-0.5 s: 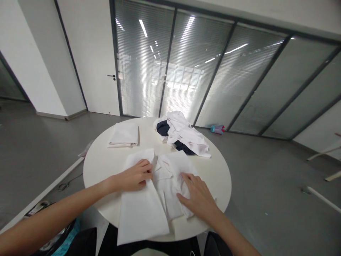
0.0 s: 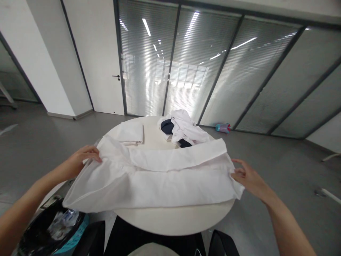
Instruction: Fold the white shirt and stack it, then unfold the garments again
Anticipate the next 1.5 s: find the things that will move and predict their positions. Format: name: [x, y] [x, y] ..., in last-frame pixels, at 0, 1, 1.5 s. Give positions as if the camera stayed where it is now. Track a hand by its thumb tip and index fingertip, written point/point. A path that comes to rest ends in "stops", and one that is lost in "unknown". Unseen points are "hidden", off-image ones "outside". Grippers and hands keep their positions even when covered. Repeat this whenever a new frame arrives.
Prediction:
left hand: [94, 159]/[98, 161] [153, 176]/[154, 173] [159, 222]/[162, 225]
right hand: [232, 171]/[232, 160] [174, 147]/[168, 144] [159, 166]/[160, 170]

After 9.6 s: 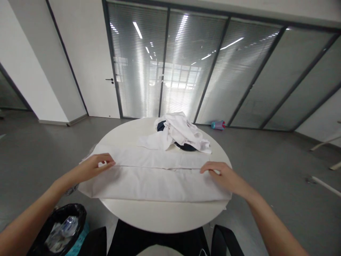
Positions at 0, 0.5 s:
left hand: [115, 164]/[114, 169] [135, 165]/[135, 155]
right hand: [209, 172]/[201, 176] [176, 166]/[172, 159]

